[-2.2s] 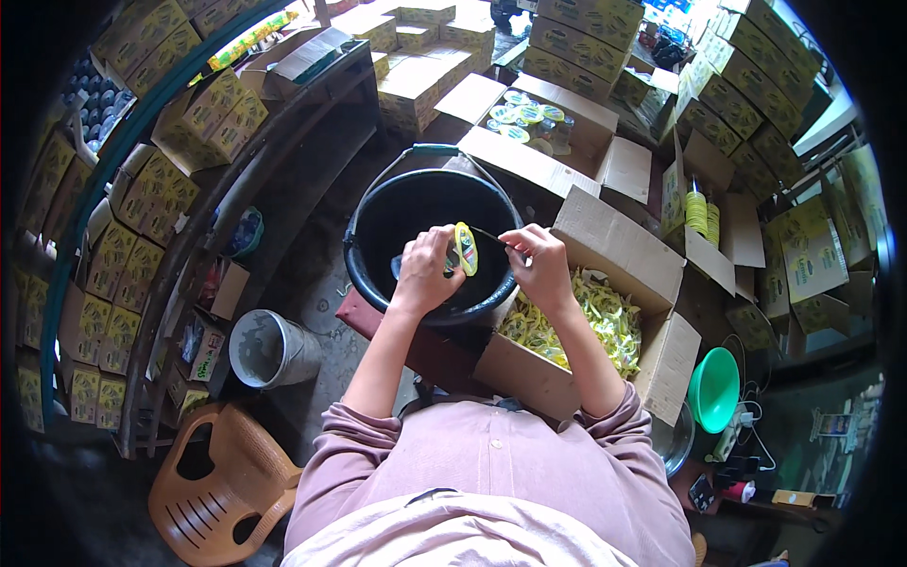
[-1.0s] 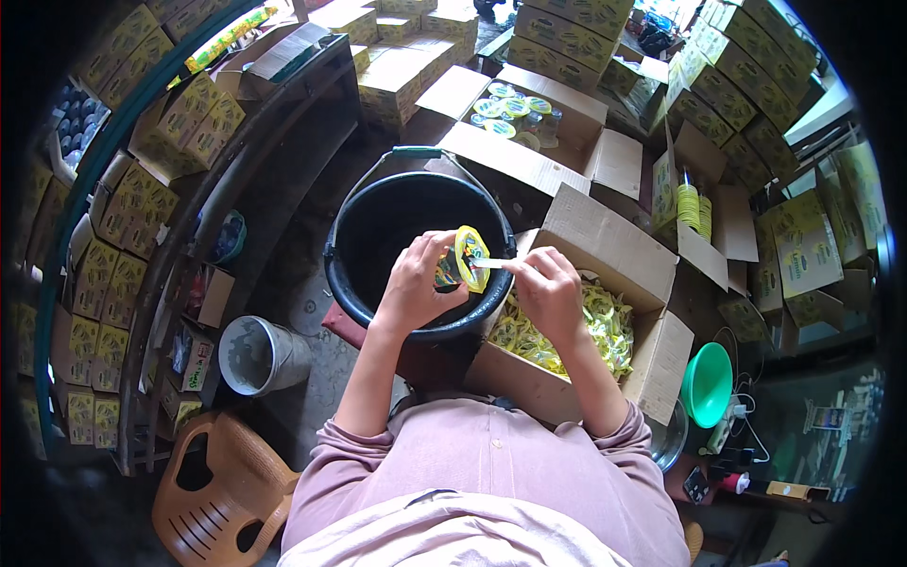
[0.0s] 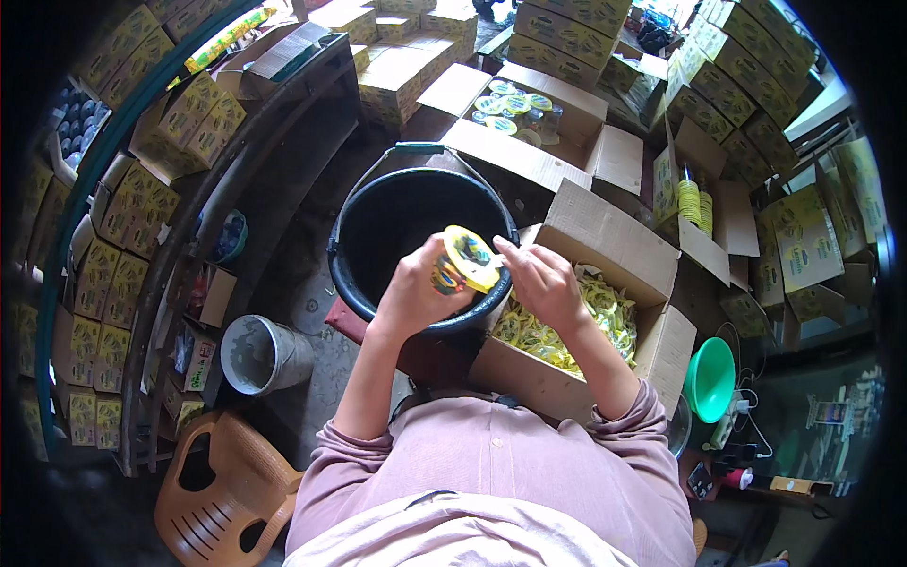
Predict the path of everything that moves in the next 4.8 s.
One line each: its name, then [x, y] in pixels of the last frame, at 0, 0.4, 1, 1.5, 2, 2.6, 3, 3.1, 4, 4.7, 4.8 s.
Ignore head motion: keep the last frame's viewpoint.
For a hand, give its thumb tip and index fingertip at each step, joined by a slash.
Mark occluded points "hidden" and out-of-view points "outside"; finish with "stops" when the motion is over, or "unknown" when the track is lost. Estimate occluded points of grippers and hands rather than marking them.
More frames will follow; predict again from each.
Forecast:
clear plastic cup with yellow rim: [461, 264] [458, 265] [457, 274] [451, 272] [459, 243] [464, 252] [457, 274] [459, 276] [463, 245] [466, 267] [467, 274]
small knife: [497, 259] [497, 261] [493, 258] [484, 248] [487, 235] [487, 252] [482, 248] [482, 247] [491, 241] [498, 250] [497, 251]
left hand: [470, 284]/[457, 243] [468, 288]/[457, 248] [475, 299]/[470, 260] [467, 292]/[473, 264] [474, 264]/[463, 220] [482, 274]/[471, 234] [479, 290]/[486, 252] [479, 294]/[488, 259] [481, 265]/[458, 228] [483, 291]/[486, 260] [485, 293]/[491, 260]
right hand: [511, 265]/[499, 239] [516, 266]/[501, 234] [506, 268]/[492, 233] [498, 257]/[481, 222] [501, 230]/[486, 202] [504, 247]/[488, 211] [502, 252]/[486, 220] [502, 253]/[485, 221] [508, 242]/[497, 204] [512, 256]/[497, 223] [512, 256]/[498, 223]

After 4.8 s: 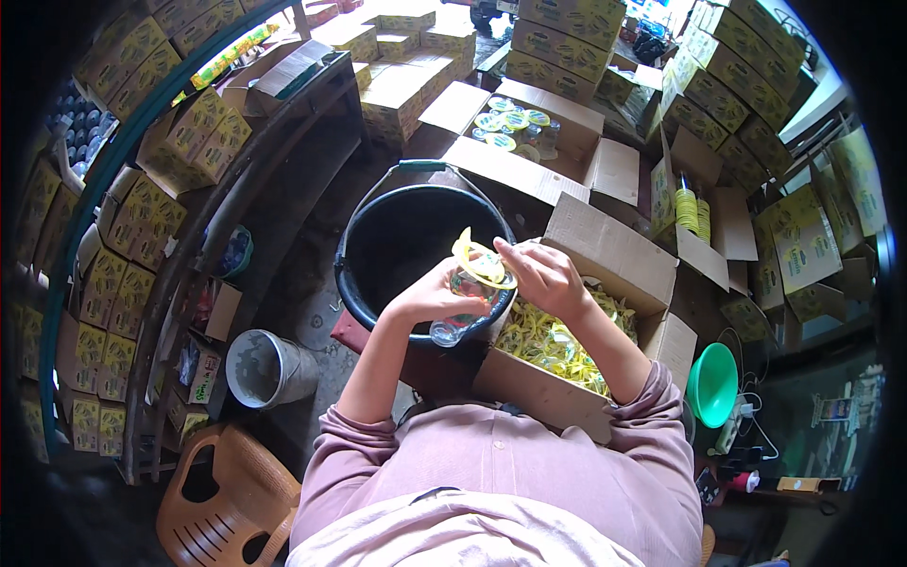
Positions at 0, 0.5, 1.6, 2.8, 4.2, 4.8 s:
clear plastic cup with yellow rim: [469, 286] [467, 301] [519, 295] [634, 355] [630, 358] [631, 368]
small knife: [497, 264] hidden hidden [666, 363] [661, 360] [664, 355]
left hand: [486, 304]/[492, 273] [457, 305]/[500, 308] [527, 336]/[536, 273] [651, 385]/[635, 331] [644, 388]/[630, 338] [642, 399]/[633, 347]
right hand: [512, 268]/[498, 236] [501, 270]/[486, 238] [610, 369]/[622, 323] [654, 378]/[665, 376] stops

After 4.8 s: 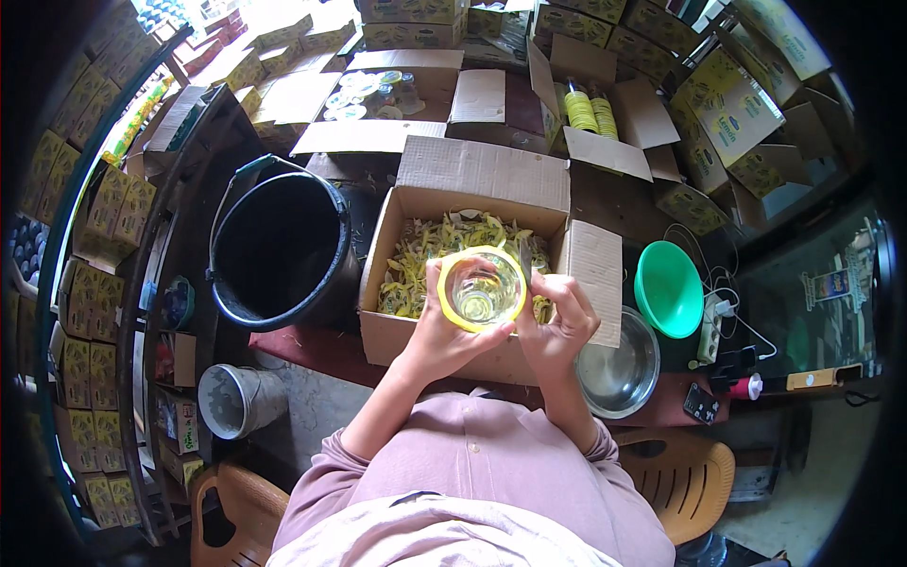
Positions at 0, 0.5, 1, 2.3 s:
left hand: [513, 326]/[473, 264] [508, 323]/[471, 259] [503, 324]/[471, 259] [512, 323]/[491, 261]

